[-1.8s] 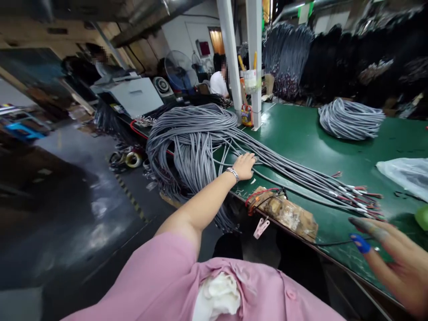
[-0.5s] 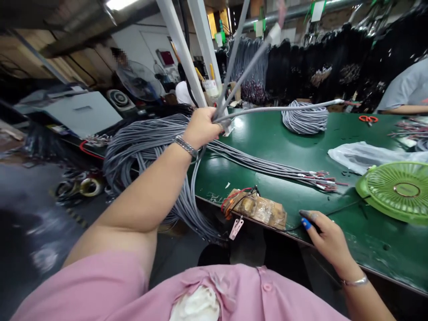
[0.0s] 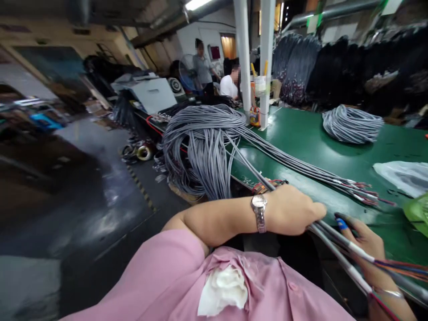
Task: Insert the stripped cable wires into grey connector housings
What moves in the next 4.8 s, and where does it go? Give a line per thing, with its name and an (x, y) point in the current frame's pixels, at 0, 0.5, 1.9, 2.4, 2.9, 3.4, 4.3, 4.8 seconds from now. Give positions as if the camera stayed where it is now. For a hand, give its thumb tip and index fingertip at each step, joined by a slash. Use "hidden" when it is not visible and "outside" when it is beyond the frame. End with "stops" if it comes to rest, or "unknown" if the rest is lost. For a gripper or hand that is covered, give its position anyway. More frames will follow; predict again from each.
bunch of grey cables with stripped ends: (314, 225) (219, 205) (240, 232) (235, 214) (238, 219) (233, 215) (240, 212) (243, 211)
left hand: (309, 218)/(310, 218) (224, 223)/(227, 243) (255, 244)/(252, 250) (249, 222)/(248, 231) (252, 230)/(246, 234) (247, 224)/(246, 228) (254, 227)/(250, 232) (258, 223)/(253, 230)

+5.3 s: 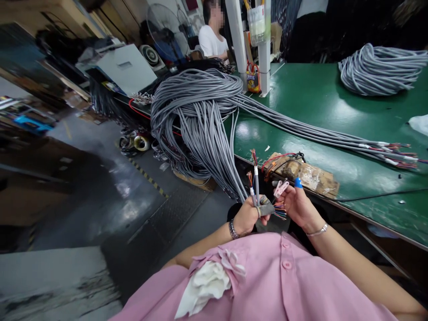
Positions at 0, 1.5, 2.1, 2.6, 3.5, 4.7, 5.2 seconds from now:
right hand: (296, 180)/(278, 187) (290, 180)/(279, 187) (289, 180)/(280, 185) (294, 181)/(277, 188) (286, 182)/(279, 185) (287, 182)/(278, 186) (294, 186)/(275, 197)

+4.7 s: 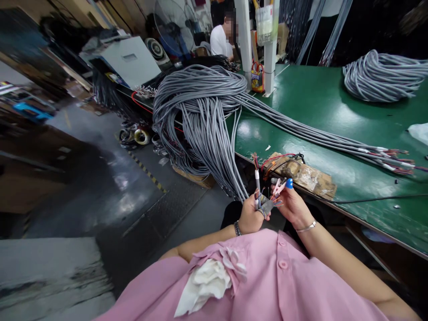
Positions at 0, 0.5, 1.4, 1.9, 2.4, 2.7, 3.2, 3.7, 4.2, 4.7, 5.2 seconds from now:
bunch of grey cables with stripped ends: (257, 193) (256, 197) (249, 197) (254, 193) (254, 193) (252, 196) (257, 204) (256, 194) (257, 194) (259, 204) (256, 199)
left hand: (275, 204)/(267, 205) (273, 209)/(264, 209) (268, 208)/(263, 216) (273, 201)/(272, 209) (273, 202)/(270, 211) (272, 207)/(267, 215) (276, 217)/(269, 221) (274, 204)/(271, 213) (275, 205)/(271, 213) (278, 218)/(271, 219) (274, 211)/(271, 219)
right hand: (286, 181)/(276, 185) (292, 186)/(273, 196) (288, 199)/(274, 202) (290, 184)/(277, 190) (287, 180)/(277, 185) (291, 184)/(275, 193) (273, 208)/(271, 209) (287, 184)/(275, 192) (292, 182)/(275, 188) (271, 209)/(270, 210) (275, 207)/(276, 209)

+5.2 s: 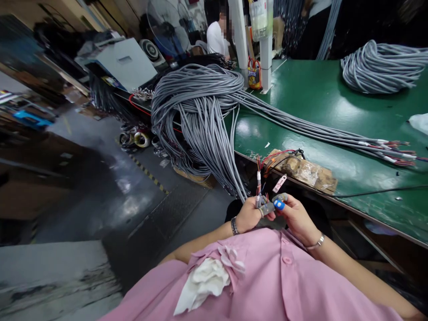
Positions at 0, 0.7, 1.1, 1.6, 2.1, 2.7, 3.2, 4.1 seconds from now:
bunch of grey cables with stripped ends: (257, 196) (250, 195) (250, 192) (256, 187) (256, 187) (251, 190) (255, 186) (253, 190)
left hand: (275, 208)/(273, 216) (269, 204)/(268, 213) (269, 202)/(268, 211) (274, 199)/(272, 205) (274, 201)/(271, 206) (268, 204)/(267, 210) (272, 200)/(271, 205) (272, 204)/(270, 211)
right hand: (277, 204)/(278, 205) (273, 203)/(272, 205) (290, 188)/(279, 194) (289, 180)/(279, 189) (288, 177)/(278, 185) (292, 179)/(276, 186) (285, 179)/(279, 186) (290, 179)/(278, 187)

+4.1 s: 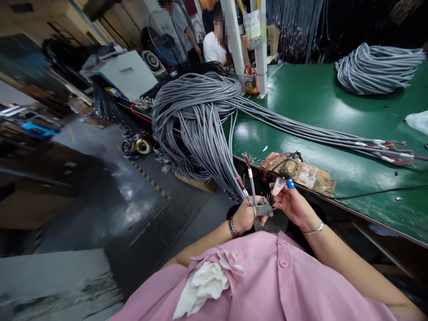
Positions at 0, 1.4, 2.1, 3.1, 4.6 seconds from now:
bunch of grey cables with stripped ends: (251, 194) (251, 197) (258, 195) (256, 203) (249, 197)
right hand: (288, 182)/(276, 190) (285, 183)/(277, 191) (283, 182)/(278, 190) (271, 208)/(269, 205) (276, 207)/(277, 210)

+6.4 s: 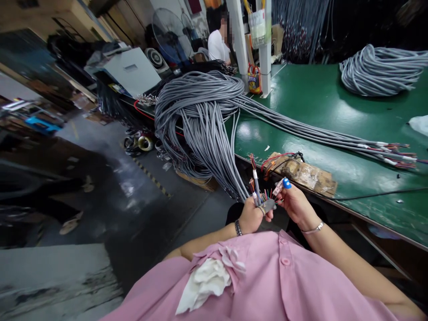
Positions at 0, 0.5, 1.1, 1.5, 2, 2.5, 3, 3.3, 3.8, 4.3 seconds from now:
left hand: (274, 202)/(273, 211) (274, 201)/(272, 212) (270, 200)/(271, 210) (272, 198)/(272, 209) (268, 203)/(268, 209) (272, 198)/(271, 206) (271, 199)/(270, 207) (269, 201)/(267, 207) stops
right hand: (284, 182)/(279, 189) (288, 181)/(278, 186) (289, 183)/(279, 188) (285, 181)/(278, 182) (288, 182)/(278, 187) (288, 182)/(276, 187) (286, 180)/(277, 183) (294, 180)/(277, 186) (288, 184)/(279, 190) (286, 181)/(278, 185)

